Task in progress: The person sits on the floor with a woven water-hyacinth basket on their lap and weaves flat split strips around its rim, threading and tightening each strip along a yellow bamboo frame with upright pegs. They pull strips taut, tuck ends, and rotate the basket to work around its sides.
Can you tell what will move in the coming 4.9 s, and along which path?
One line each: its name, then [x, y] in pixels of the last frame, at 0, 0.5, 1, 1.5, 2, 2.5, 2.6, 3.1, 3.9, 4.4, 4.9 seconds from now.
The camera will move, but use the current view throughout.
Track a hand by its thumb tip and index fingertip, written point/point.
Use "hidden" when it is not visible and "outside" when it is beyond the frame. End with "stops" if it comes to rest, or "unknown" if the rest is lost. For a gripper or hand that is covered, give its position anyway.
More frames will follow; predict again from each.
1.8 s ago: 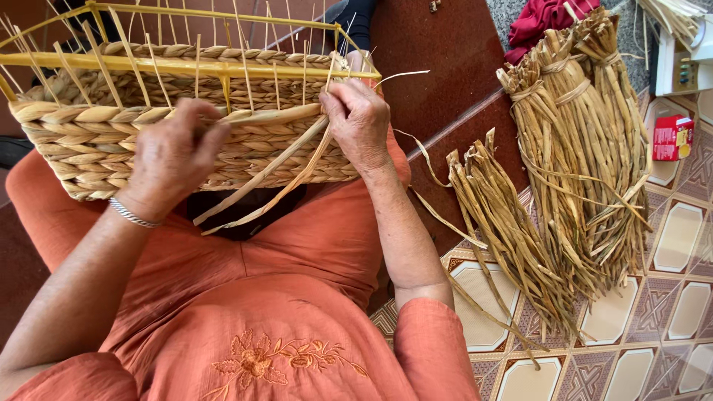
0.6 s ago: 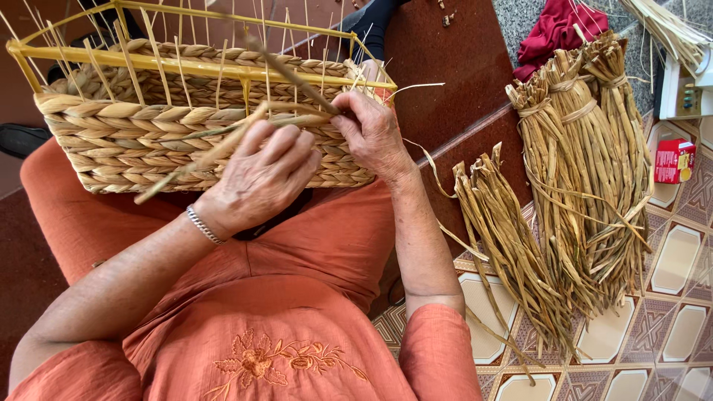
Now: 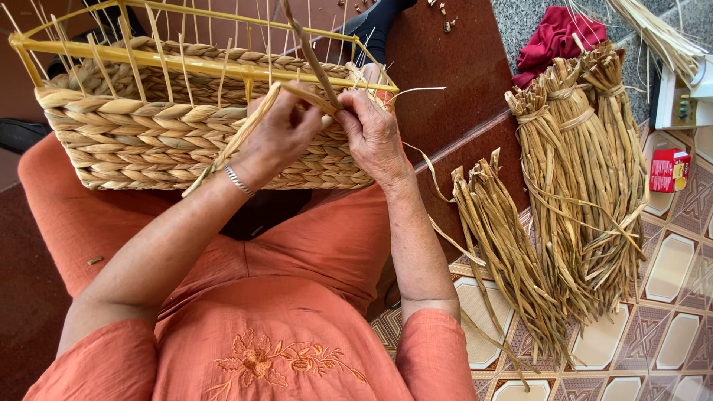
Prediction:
woven water-hyacinth basket with yellow frame: [209, 111] [212, 115] [211, 116] [219, 122] [221, 121] [212, 115] [212, 112] [213, 104] [225, 99] [218, 95] [221, 94]
short greenish-tan hyacinth strip: [310, 53] [241, 101] [230, 127] [231, 113] [237, 113] [232, 112] [223, 110] [198, 100] [227, 107] [217, 119] [165, 112]
short golden hyacinth strip: [245, 128] [295, 178] stops
left hand: [335, 92]/[331, 94] [291, 112]/[298, 84] [272, 112]/[262, 106] [256, 110]/[224, 104] [255, 111]/[227, 107] [250, 109]/[231, 106] [245, 109]/[235, 102] [206, 80]/[192, 73] [240, 63]/[234, 71] [117, 18]/outside [133, 20]/outside
right hand: [335, 111]/[335, 104] [323, 119]/[322, 113] [325, 104]/[327, 96] [374, 120]/[385, 112] [380, 91]/[386, 82] [369, 69]/[374, 67] [378, 73]/[394, 60] [265, 74]/[259, 59] [246, 69]/[242, 60] [252, 65]/[257, 57] [158, 43]/[155, 33]

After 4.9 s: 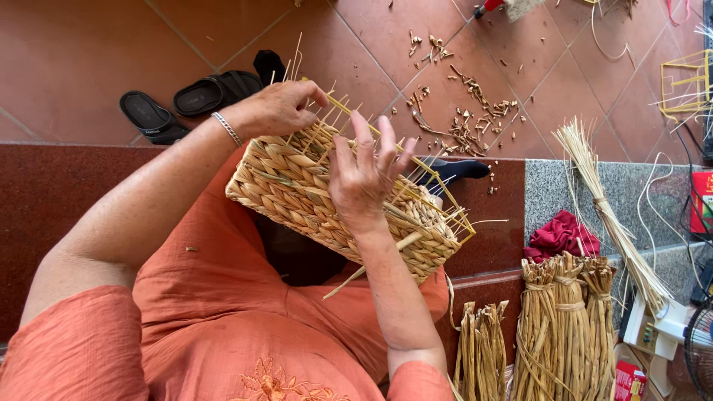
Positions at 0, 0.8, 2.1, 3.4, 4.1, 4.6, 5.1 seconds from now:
woven water-hyacinth basket with yellow frame: [348, 189] [342, 184] [325, 201] [331, 206] [328, 208] [348, 235] [350, 232]
short greenish-tan hyacinth strip: [306, 189] [306, 189] [340, 209] [315, 230] [335, 231] [341, 241] [341, 241]
short golden hyacinth strip: [371, 264] [371, 264] [371, 264] [374, 209] [324, 245] stops
left hand: [320, 118]/[325, 106] [320, 112]/[307, 118] [343, 219]/[350, 204] [397, 226]/[387, 226] [358, 212]/[356, 210] [333, 214]/[333, 211] [322, 219]/[329, 216]
right hand: [335, 144]/[338, 139] [317, 119]/[329, 119] [399, 245]/[408, 232] [391, 232]/[393, 226] [376, 227]/[377, 224] [421, 284]/[425, 279] [454, 355]/[458, 356]

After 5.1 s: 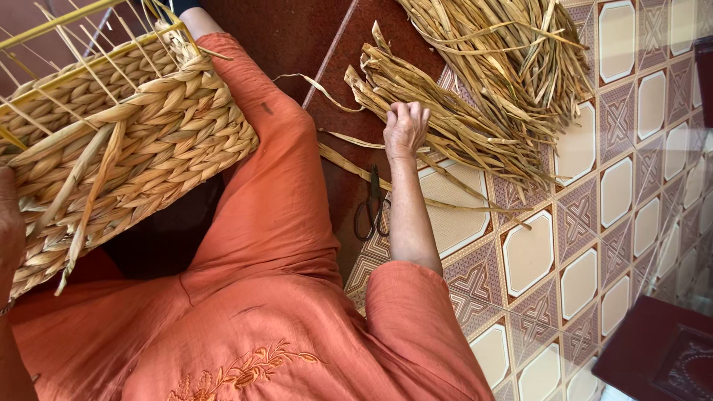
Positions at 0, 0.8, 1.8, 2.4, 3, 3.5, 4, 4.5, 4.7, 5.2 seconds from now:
woven water-hyacinth basket with yellow frame: [111, 139] outside outside outside outside [3, 150] outside outside outside outside
short greenish-tan hyacinth strip: [69, 180] [69, 180] [69, 180] [89, 122] [75, 130] [63, 136] outside [3, 33] outside [9, 122]
long tan hyacinth strip: [418, 131] [240, 147] outside outside outside outside outside outside outside outside
left hand: [50, 173]/[46, 162] [117, 133]/[127, 104] outside [78, 82]/[52, 79] [95, 97]/[89, 76] [50, 149]/[43, 126] [41, 115]/[35, 82] [53, 87]/[65, 100] [94, 114]/[89, 109] outside
right hand: [386, 98]/[388, 95] [212, 137]/[207, 130] [234, 80]/[228, 71] [128, 90]/[125, 84] [100, 68]/[100, 62] [82, 73]/[63, 74] [110, 86]/[97, 77] [98, 78]/[87, 73] [87, 85]/[70, 74] [74, 90]/[76, 85]

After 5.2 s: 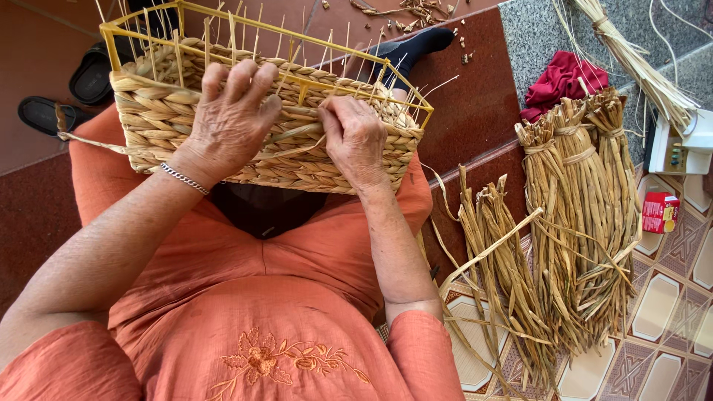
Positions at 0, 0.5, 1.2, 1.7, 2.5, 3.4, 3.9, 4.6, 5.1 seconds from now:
woven water-hyacinth basket with yellow frame: [265, 117] [263, 117] [263, 118] [266, 116] [275, 106] [268, 117] [268, 113] [270, 113] [264, 116]
short greenish-tan hyacinth strip: [284, 107] [278, 134] hidden hidden hidden hidden hidden hidden hidden
long tan hyacinth strip: [189, 159] [190, 157] [165, 126] [217, 12] [237, 4] [204, 49] [309, 89] [306, 127] [249, 111]
left hand: [270, 100]/[277, 96] [263, 102]/[245, 91] [263, 112]/[261, 100] [291, 103]/[293, 96] [320, 93]/[327, 76] [322, 93]/[317, 92] [310, 86]/[313, 79] [298, 126]/[291, 88] [228, 106]/[225, 99]
right hand: [320, 109]/[324, 108] [319, 102]/[331, 98] [310, 135]/[304, 109] [317, 96]/[323, 82] [289, 93]/[311, 81] [313, 68]/[318, 57] [378, 81]/[352, 84] [371, 92]/[365, 92] [415, 141]/[431, 124]

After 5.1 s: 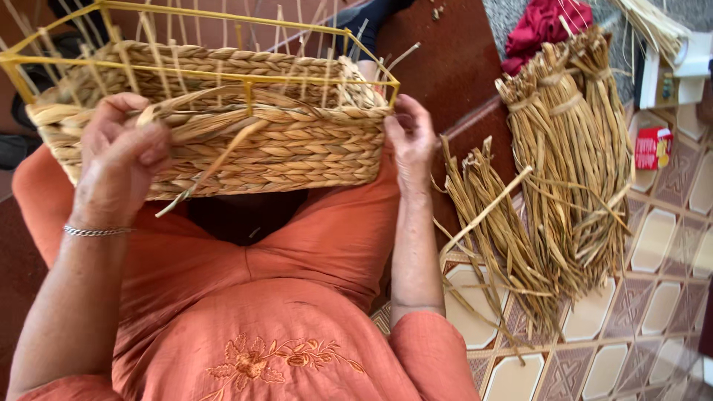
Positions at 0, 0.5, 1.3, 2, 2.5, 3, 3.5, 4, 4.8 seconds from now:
woven water-hyacinth basket with yellow frame: [212, 117] [213, 123] [229, 116] [243, 118] [239, 116] [245, 111] [249, 113] stops
short golden hyacinth strip: [212, 167] [212, 167] [212, 167] [240, 156] [168, 106] [196, 106] [158, 129] [186, 134] [181, 138]
long tan hyacinth strip: [189, 117] [131, 135] [109, 161] [154, 147] [148, 158] [154, 172] [157, 186] [154, 192] [168, 184]
left hand: [163, 115]/[160, 107] [49, 119]/[43, 129] [25, 126]/[56, 104] [251, 162]/[229, 137] [228, 140]/[243, 120] [239, 110]/[246, 118] [260, 150]/[240, 126] [237, 150]/[227, 137] [206, 121]/[182, 128]
right hand: [384, 117]/[399, 95] [380, 111]/[384, 98] [396, 77]/[379, 72] [284, 125]/[265, 104] [266, 113]/[261, 102] [273, 108]/[268, 98] [262, 114]/[258, 107] [255, 112]/[246, 106] [255, 108]/[256, 86]

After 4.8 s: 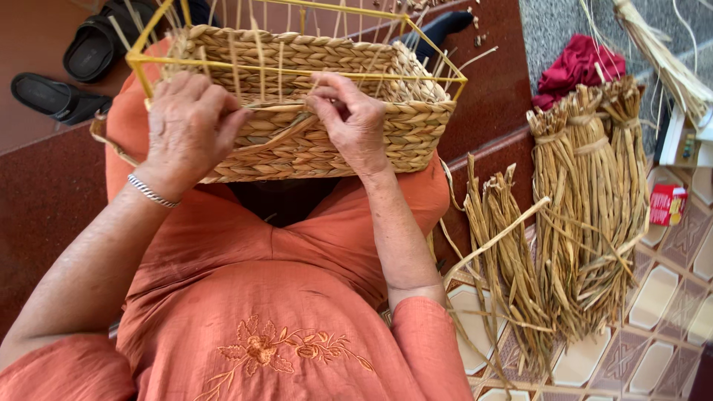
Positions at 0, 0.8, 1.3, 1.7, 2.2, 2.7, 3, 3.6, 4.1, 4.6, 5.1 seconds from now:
woven water-hyacinth basket with yellow frame: [299, 102] [307, 138] [304, 114] [304, 114] [299, 97] [290, 86] stops
long tan hyacinth strip: [206, 156] [218, 137] [218, 137] [218, 137] [218, 137] [218, 137] [218, 137] [218, 143] [208, 86] [236, 14] [207, 74]
long pale cream hyacinth strip: [486, 246] [496, 253] [368, 191] [157, 125] [138, 117] [117, 108] [134, 118] [140, 126] [121, 123] [117, 136] [113, 148]
left hand: [263, 100]/[241, 102] [278, 134]/[275, 132] [331, 154]/[346, 125] [73, 14]/[101, 17] [136, 23]/[125, 15] [297, 79]/[283, 75] [321, 87]/[313, 67] [273, 130]/[268, 109] [253, 76]/[246, 71] [294, 67]/[282, 74] [299, 112]/[298, 103]
right hand: [310, 97]/[315, 76] [488, 238]/[495, 242] [375, 202]/[371, 197] [313, 222]/[308, 201] [331, 99]/[331, 83] [320, 93]/[321, 87] [321, 107]/[323, 103] [314, 68]/[326, 40] [299, 97]/[295, 80] [312, 84]/[309, 74] [296, 81]/[292, 76]

